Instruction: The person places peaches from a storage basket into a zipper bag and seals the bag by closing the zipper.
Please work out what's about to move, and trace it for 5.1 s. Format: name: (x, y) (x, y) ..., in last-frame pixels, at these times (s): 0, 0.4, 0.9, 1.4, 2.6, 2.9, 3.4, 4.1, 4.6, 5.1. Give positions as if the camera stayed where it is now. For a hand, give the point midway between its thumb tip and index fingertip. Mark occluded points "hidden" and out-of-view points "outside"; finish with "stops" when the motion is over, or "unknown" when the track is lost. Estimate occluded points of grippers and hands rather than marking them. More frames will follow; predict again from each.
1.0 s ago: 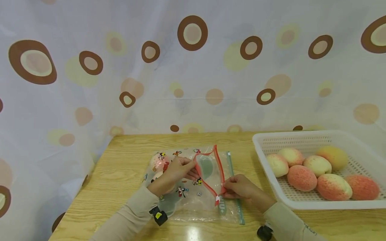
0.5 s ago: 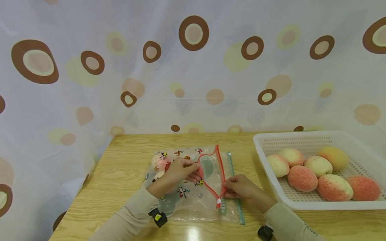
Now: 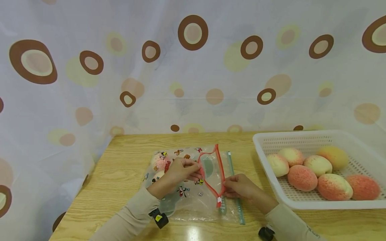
pale yellow peach: (277, 165) (277, 165) (277, 165) (277, 165) (277, 165) (277, 163) (276, 164) (276, 163) (277, 158) (279, 146)
right hand: (225, 181) (227, 171) (230, 158) (241, 152) (271, 156) (270, 162) (270, 165) (269, 164) (273, 157) (276, 146)

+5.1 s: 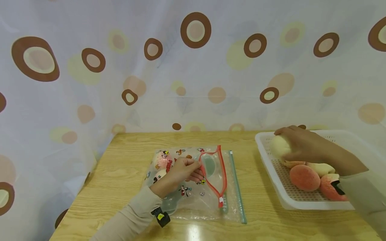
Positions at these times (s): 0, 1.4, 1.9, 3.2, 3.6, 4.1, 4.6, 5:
pale yellow peach: (282, 146) (226, 162) (219, 166) (214, 172) stops
right hand: (278, 146) (229, 158) (222, 160) (223, 163) (223, 163) (223, 162) (232, 159) (261, 151)

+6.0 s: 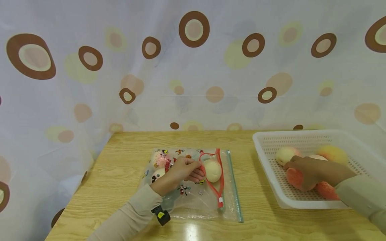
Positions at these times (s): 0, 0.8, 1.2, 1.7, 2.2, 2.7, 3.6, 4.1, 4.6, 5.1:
red-pink peach: (300, 177) (301, 180) (302, 181) (297, 165) (263, 153) (234, 166) (225, 179) (222, 180) (218, 183) (214, 187)
right hand: (294, 176) (299, 178) (298, 179) (292, 164) (262, 152) (236, 163) (227, 175) (224, 176) (220, 179) (220, 181)

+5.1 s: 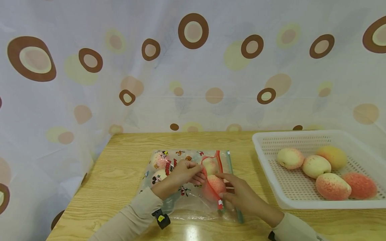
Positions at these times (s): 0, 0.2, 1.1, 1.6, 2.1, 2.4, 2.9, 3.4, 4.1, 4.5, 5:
clear cartoon-print bag with red zipper: (185, 179) (185, 179) (184, 180) (184, 179) (184, 179) (184, 179) (180, 177) (171, 170) (166, 167) (166, 168) (172, 175)
red-pink peach: (213, 187) (211, 187) (211, 187) (211, 187) (211, 187) (210, 189) (206, 184) (189, 168) (178, 171) (176, 173) (182, 182)
left hand: (209, 168) (210, 168) (210, 168) (210, 168) (210, 167) (210, 167) (202, 162) (178, 142) (166, 135) (166, 137) (182, 148)
right hand: (220, 182) (220, 180) (228, 165) (224, 165) (224, 172) (224, 180) (220, 177) (211, 162) (204, 161) (203, 160) (213, 167)

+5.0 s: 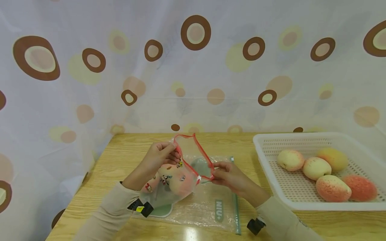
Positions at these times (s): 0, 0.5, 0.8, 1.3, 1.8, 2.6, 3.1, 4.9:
clear cartoon-print bag with red zipper: (173, 175) (179, 178) (181, 180) stops
red-pink peach: (183, 181) (187, 188) (189, 191) stops
left hand: (183, 148) (200, 162) (207, 168) stops
right hand: (214, 168) (222, 178) (224, 184) (224, 184) (224, 182) (228, 163) (257, 137) (288, 157)

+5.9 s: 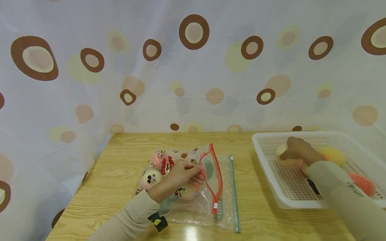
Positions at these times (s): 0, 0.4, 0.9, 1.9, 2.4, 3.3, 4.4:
pale yellow peach with pink blush: (289, 155) (285, 143) (273, 135) (218, 166) (211, 168) (210, 172) (209, 172)
right hand: (286, 153) (283, 139) (272, 130) (221, 162) (214, 165) (213, 168) (242, 139)

